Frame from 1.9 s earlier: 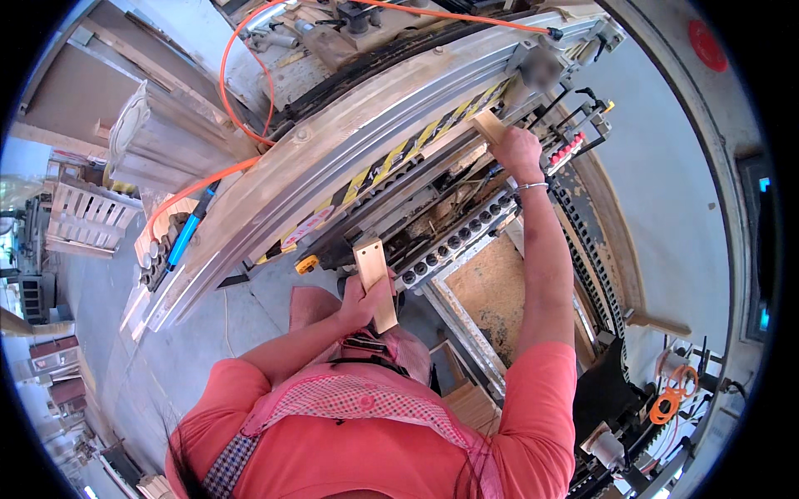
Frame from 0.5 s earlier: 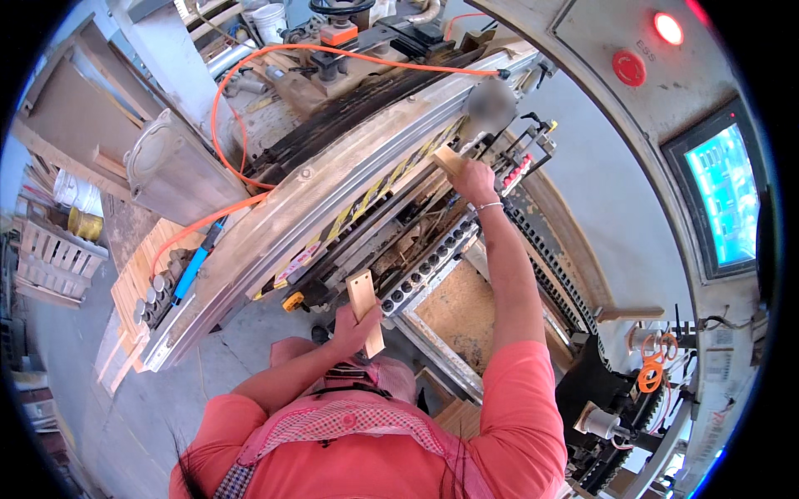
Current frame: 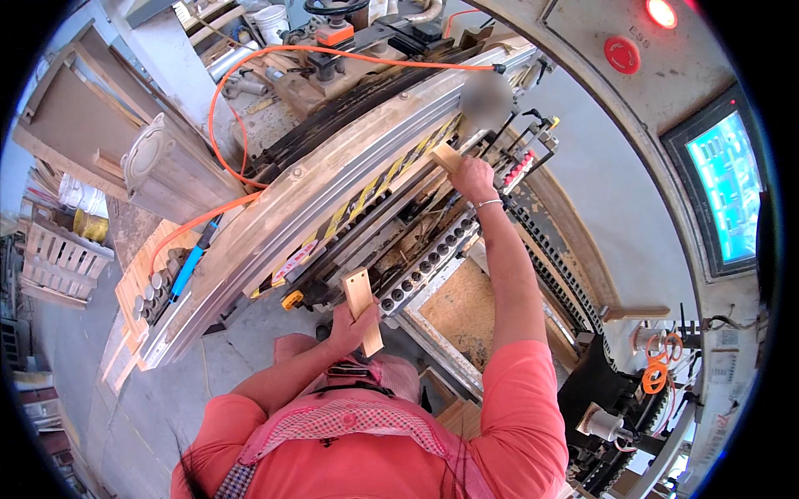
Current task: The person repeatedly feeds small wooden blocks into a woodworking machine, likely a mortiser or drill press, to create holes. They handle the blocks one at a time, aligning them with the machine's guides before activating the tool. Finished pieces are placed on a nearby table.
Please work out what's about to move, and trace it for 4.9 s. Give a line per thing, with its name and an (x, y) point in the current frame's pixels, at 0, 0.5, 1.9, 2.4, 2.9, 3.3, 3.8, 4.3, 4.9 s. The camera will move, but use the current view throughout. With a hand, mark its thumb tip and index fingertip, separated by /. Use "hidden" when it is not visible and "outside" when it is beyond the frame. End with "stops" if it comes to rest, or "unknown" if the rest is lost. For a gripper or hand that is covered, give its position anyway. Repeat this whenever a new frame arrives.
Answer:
small wooden block: (362, 311) (361, 311) (360, 312) (362, 310) (223, 374) (141, 332) (155, 301) (144, 312) (146, 311)
small wooden block: (451, 161) (452, 162) (458, 156) (455, 157) (460, 161) (462, 172) stops
left hand: (374, 308)/(376, 305) (372, 307)/(374, 303) (370, 308)/(372, 304) (373, 307)/(374, 304) (213, 367)/(208, 360) (129, 330)/(135, 325) (146, 298)/(149, 294) (161, 336)/(156, 325) (166, 338)/(157, 331)
right hand: (450, 173)/(465, 170) (450, 176)/(464, 172) (462, 169)/(470, 166) (457, 164)/(470, 164) (468, 162)/(483, 149) (470, 222)/(478, 217) (497, 285)/(498, 284) (483, 284)/(487, 282) (502, 306)/(508, 297)

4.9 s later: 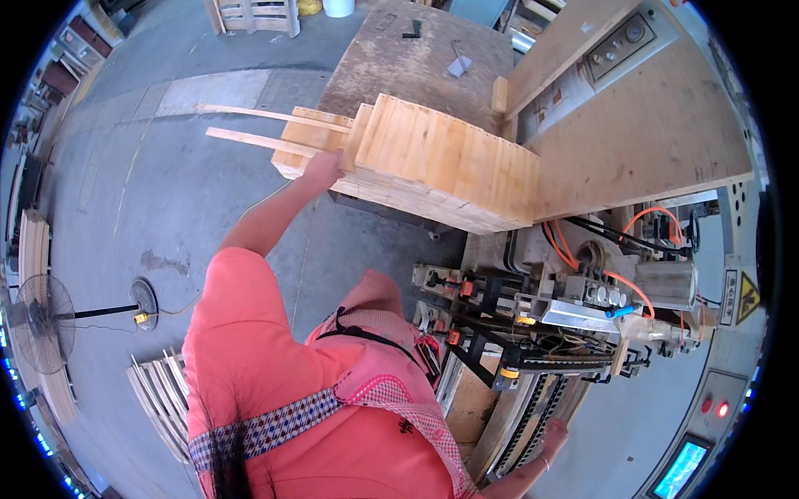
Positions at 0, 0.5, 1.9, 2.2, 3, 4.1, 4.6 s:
small wooden block: (619, 356) (619, 356) (619, 356) (630, 342) (553, 365) stops
left hand: (341, 176)/(339, 160) (326, 188)/(331, 180) (499, 359)/(500, 352) (519, 366)/(520, 360) (539, 371)/(549, 359) stops
right hand: (548, 422)/(554, 420) (527, 445)/(530, 448) (612, 356)/(616, 361) (611, 351)/(614, 354) (605, 353)/(612, 353) (609, 343)/(614, 347) (611, 342)/(613, 344)

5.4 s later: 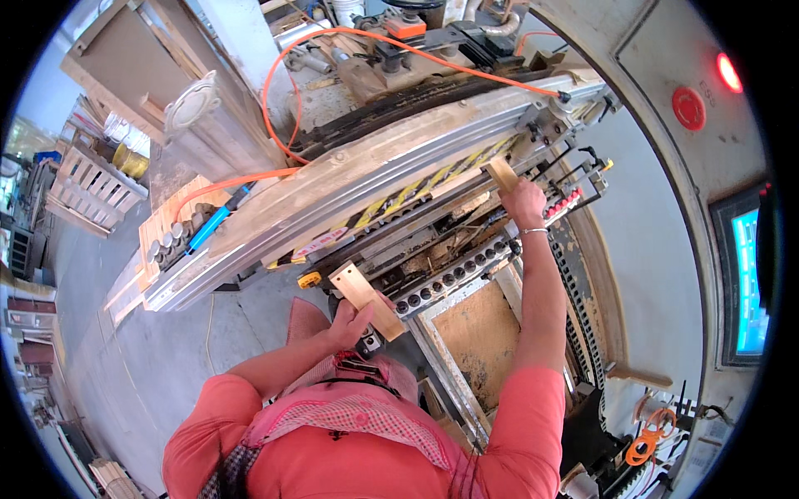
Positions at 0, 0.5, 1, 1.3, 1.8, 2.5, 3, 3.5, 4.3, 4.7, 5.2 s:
small wooden block: (368, 301) (384, 304) (394, 308) (392, 307) (380, 302) (379, 301) (380, 300) (381, 301) (381, 300) (384, 302) (392, 300)
left hand: (374, 306)/(386, 303) (391, 322)/(392, 305) (398, 326)/(398, 322) (397, 321)/(396, 318) (387, 309)/(390, 306) (383, 310)/(387, 306) (383, 309)/(386, 308) (383, 311)/(386, 311) (383, 311)/(385, 312) (387, 314)/(387, 312) (396, 317)/(392, 307)

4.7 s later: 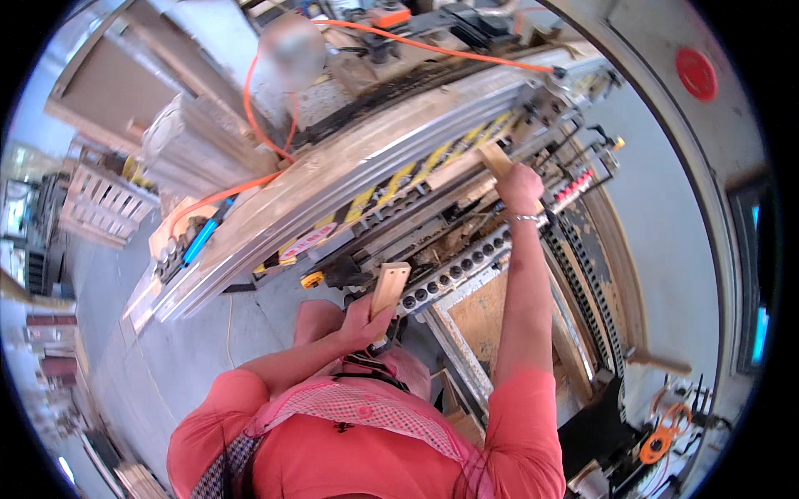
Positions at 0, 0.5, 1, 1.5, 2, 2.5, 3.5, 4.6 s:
small wooden block: (386, 299) (398, 296) (236, 337) (172, 263) (186, 257) (189, 246) hidden hidden
small wooden block: (498, 163) (490, 170) (473, 183) (407, 227) (407, 227) (407, 227) hidden (511, 163)
small wooden block: hidden hidden hidden hidden hidden hidden outside (506, 168)
left hand: (390, 311)/(391, 309) (399, 314)/(396, 304) (241, 344)/(239, 337) (166, 264)/(172, 263) (179, 258)/(184, 257) (180, 253)/(186, 253) (247, 315)/(250, 300) (365, 318)/(374, 308)
right hand: (508, 179)/(512, 177) (503, 184)/(520, 175) (517, 180)/(536, 162) (486, 290)/(496, 282) (479, 353)/(490, 352) (471, 369)/(483, 374) outside (519, 196)/(533, 190)

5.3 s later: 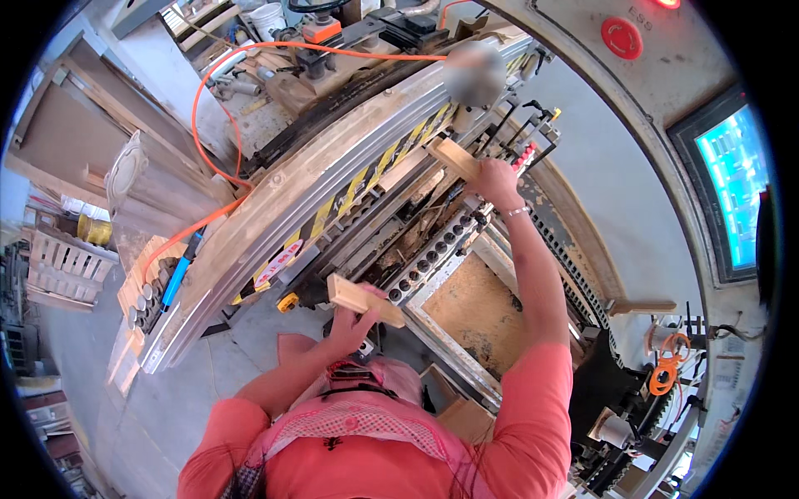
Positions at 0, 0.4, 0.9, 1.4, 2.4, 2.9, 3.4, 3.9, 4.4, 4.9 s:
left hand: (377, 308)/(375, 291) (368, 314)/(364, 297) (366, 312)/(363, 293) (368, 314)/(365, 294) (375, 320)/(371, 298) (374, 324)/(374, 304) (355, 295)/(376, 286) (383, 315)/(382, 309) stops
right hand: (472, 187)/(481, 178) (450, 185)/(466, 171) (457, 180)/(469, 174) (451, 178)/(465, 171) (445, 175)/(462, 169) (444, 174)/(461, 169) (448, 173)/(462, 168) (453, 174)/(471, 165) (451, 173)/(468, 167) (449, 172)/(463, 170)

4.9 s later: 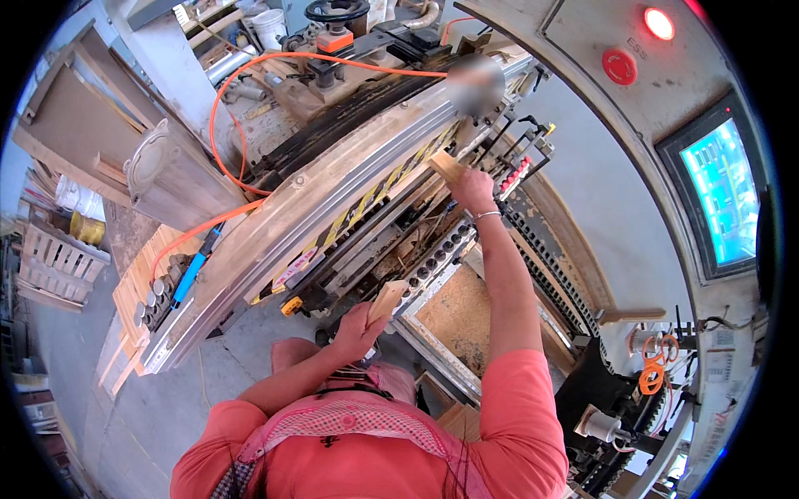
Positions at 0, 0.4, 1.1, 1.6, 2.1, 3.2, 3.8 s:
small wooden block: (382, 308) (381, 309) (380, 309) (378, 310) (377, 310) (245, 369) (139, 314)
small wooden block: (449, 170) (449, 169) (454, 165) (456, 163) (454, 165) (458, 166) (463, 183)
left hand: (384, 319)/(382, 311) (385, 321)/(382, 313) (383, 321)/(380, 316) (383, 322)/(380, 315) (381, 322)/(379, 316) (254, 374)/(248, 364) (130, 312)/(135, 310)
right hand: (451, 184)/(464, 182) (449, 183)/(465, 179) (458, 182)/(471, 179) (461, 181)/(470, 178) (455, 179)/(469, 174) (467, 172)/(482, 161) (461, 274)/(469, 270)

